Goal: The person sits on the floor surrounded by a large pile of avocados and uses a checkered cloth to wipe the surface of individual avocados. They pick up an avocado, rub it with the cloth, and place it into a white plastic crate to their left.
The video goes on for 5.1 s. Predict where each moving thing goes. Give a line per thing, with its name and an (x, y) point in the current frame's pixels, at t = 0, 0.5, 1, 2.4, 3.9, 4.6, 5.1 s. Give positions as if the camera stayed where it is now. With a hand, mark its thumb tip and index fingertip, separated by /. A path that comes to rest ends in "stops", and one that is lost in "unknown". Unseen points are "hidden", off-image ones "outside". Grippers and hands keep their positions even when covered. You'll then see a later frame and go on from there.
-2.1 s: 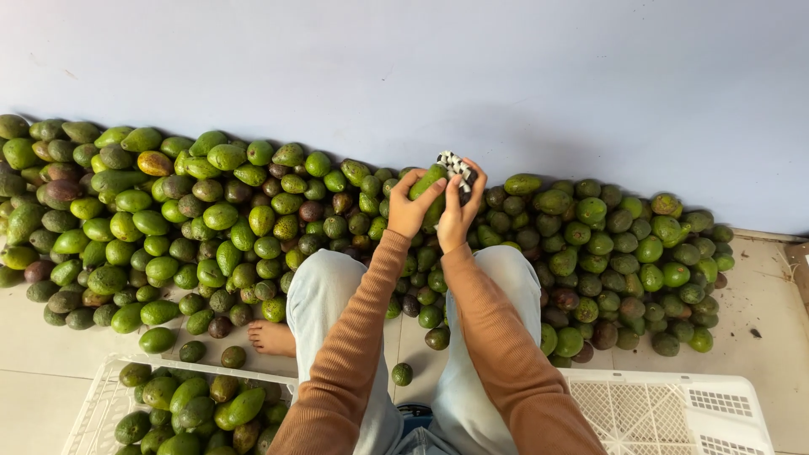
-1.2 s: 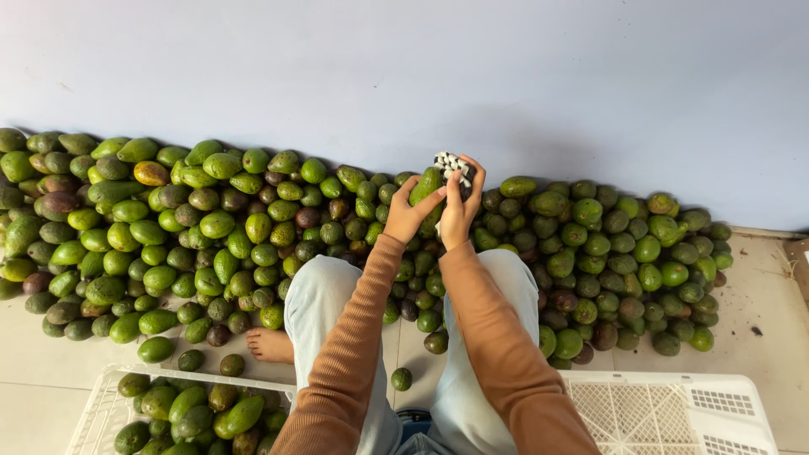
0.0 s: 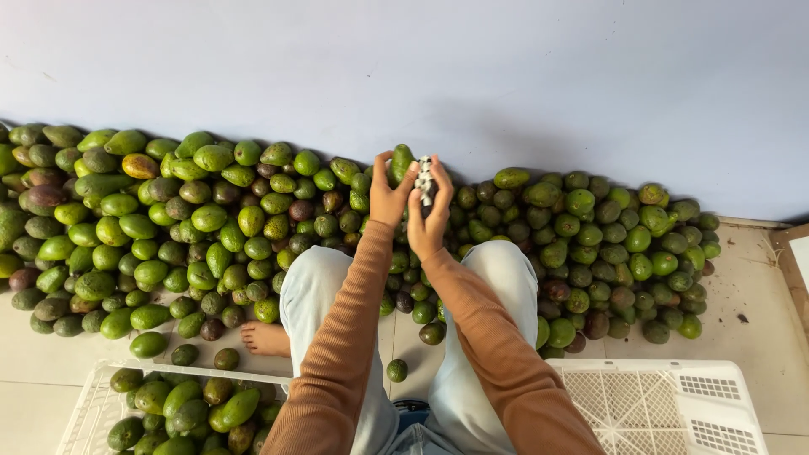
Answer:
black and white checkered cloth: (425, 181) (401, 178) (415, 185) (571, 223) (523, 198) (444, 176) (412, 164)
green oval avocado: (402, 166) (380, 178) (202, 382) hidden hidden hidden hidden
green pear-shaped avocado: hidden hidden hidden hidden (388, 140) (347, 162) (378, 158)
left hand: (418, 165)/(398, 153) (387, 163)/(389, 167) (206, 371)/(190, 384) (457, 249)/(453, 238) (372, 128)/(386, 145) (317, 134)/(351, 142) (387, 151)/(381, 148)
right hand: (417, 186)/(431, 164) (399, 183)/(406, 162) (441, 170)/(417, 170) (579, 213)/(579, 214) (534, 185)/(533, 193) (444, 152)/(463, 146) (396, 164)/(420, 157)

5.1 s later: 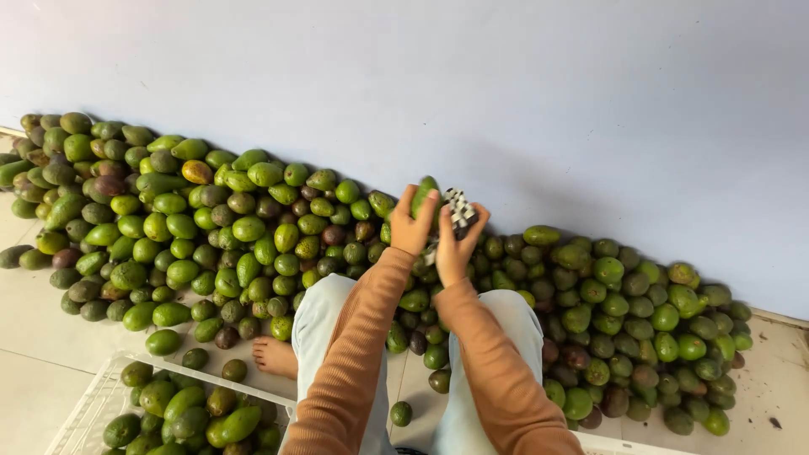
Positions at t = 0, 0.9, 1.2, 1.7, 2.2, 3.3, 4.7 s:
black and white checkered cloth: (458, 210) (457, 213) (449, 217) (443, 224) (456, 217) (481, 207) (480, 211)
green pear-shaped avocado: (425, 200) (432, 204) (422, 203) (422, 205) (431, 204) (452, 214) (452, 217)
left hand: (435, 194)/(428, 191) (441, 197)/(436, 198) (425, 194)/(423, 197) (424, 197)/(421, 198) (437, 195)/(431, 193) (464, 215)/(444, 197) (474, 220)/(460, 213)
right hand: (443, 208)/(466, 204) (450, 215)/(468, 196) (444, 218)/(461, 200) (435, 227)/(454, 206) (448, 220)/(465, 200) (479, 205)/(487, 195) (481, 208)/(486, 199)

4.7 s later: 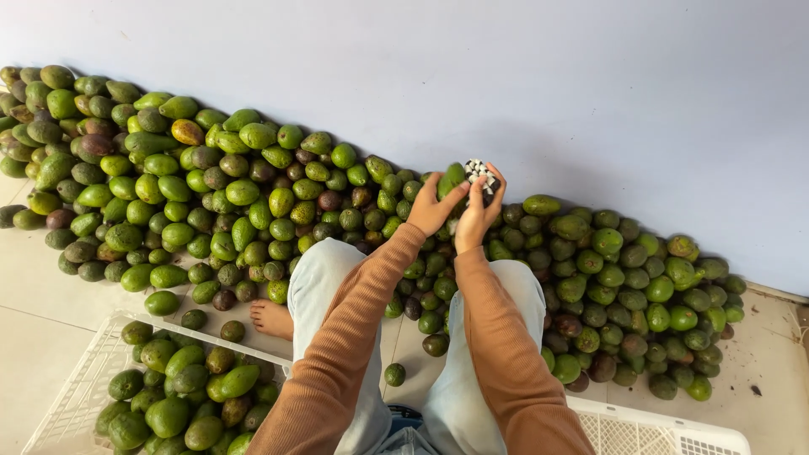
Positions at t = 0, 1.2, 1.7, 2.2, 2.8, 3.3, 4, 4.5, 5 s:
green pear-shaped avocado: (451, 183) (438, 170) (448, 177) (450, 179) (459, 182) (454, 184) (439, 175) (449, 186) (446, 184)
left hand: (474, 187)/(460, 179) (449, 168)/(437, 161) (459, 174)/(450, 167) (461, 175)/(449, 166) (477, 197)/(454, 171) (468, 194)/(452, 185) (441, 169)/(436, 162) (455, 174)/(453, 168) (455, 174)/(443, 167)
right hand: (481, 174)/(487, 165) (461, 178)/(474, 166) (473, 175)/(483, 166) (474, 176)/(483, 165) (489, 174)/(495, 165) (488, 173)/(493, 165) (461, 183)/(475, 167) (474, 179)/(489, 165) (472, 177)/(484, 165)

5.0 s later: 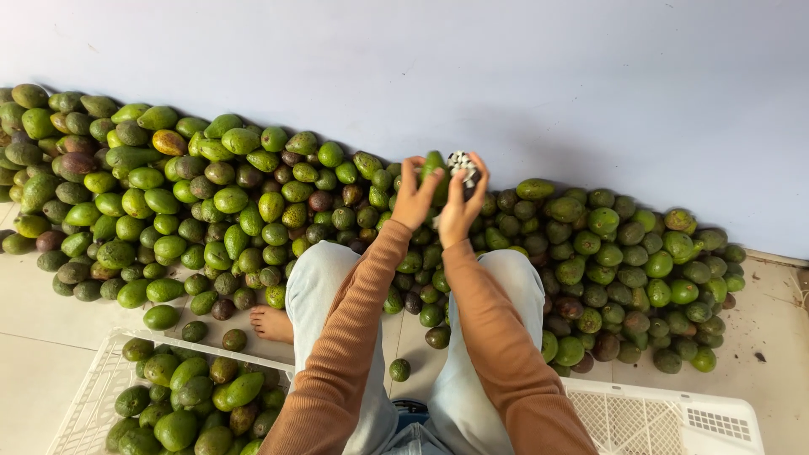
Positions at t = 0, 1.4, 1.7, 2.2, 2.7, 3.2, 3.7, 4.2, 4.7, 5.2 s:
black and white checkered cloth: (463, 169) (444, 180) (464, 174) (459, 173) (459, 175) (449, 186) (466, 194) (481, 197) (544, 220) (575, 230)
green pear-shaped avocado: (434, 176) (420, 167) (434, 176) (426, 167) (427, 168) (422, 185) (221, 382) (249, 384) hidden hidden
left hand: (442, 165)/(429, 158) (419, 158)/(413, 156) (444, 174)/(433, 170) (449, 172)/(431, 159) (447, 170)/(429, 148) (425, 176)/(422, 167) (231, 371)/(206, 380) (262, 381)/(247, 389) (397, 237)/(404, 229) (436, 302)/(451, 278)
right hand: (458, 168)/(470, 155) (441, 182)/(452, 165) (462, 175)/(472, 162) (457, 174)/(470, 162) (457, 175)/(472, 162) (468, 172)/(463, 164) (492, 188)/(472, 184) (500, 190)/(487, 185) (563, 213)/(562, 217) (605, 224)/(589, 229)

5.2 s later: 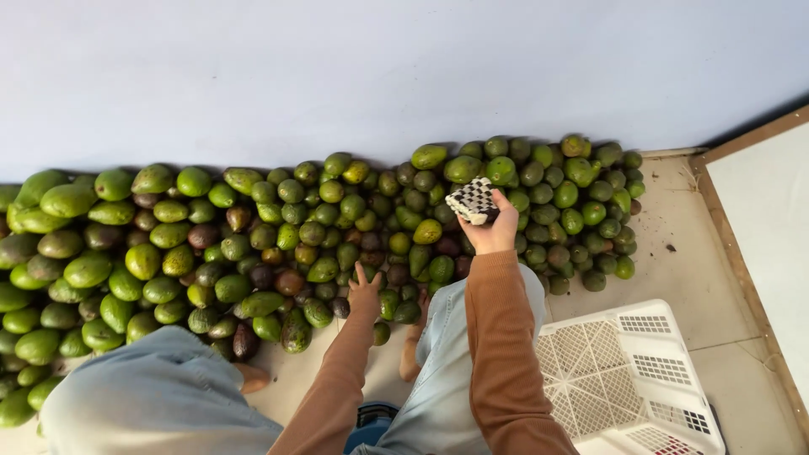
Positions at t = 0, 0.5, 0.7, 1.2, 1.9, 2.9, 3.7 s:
black and white checkered cloth: (473, 201) (435, 187) (396, 177) (295, 202) (294, 213) (309, 199) (275, 229)
round green avocado: hidden (344, 240) (321, 205) (256, 194) (282, 198) (289, 208) (264, 193)
left hand: (370, 304)/(378, 275) (332, 230)/(335, 239) (304, 196)/(321, 199) (270, 182)/(252, 168) (285, 179)/(291, 181) (310, 197)/(291, 180) (243, 183)/(260, 173)
right hand: (496, 189)/(487, 195) (440, 175)/(447, 174) (383, 163)/(414, 152) (278, 211)/(304, 188) (283, 212)/(290, 187) (302, 203)/(308, 178) (265, 242)/(270, 211)

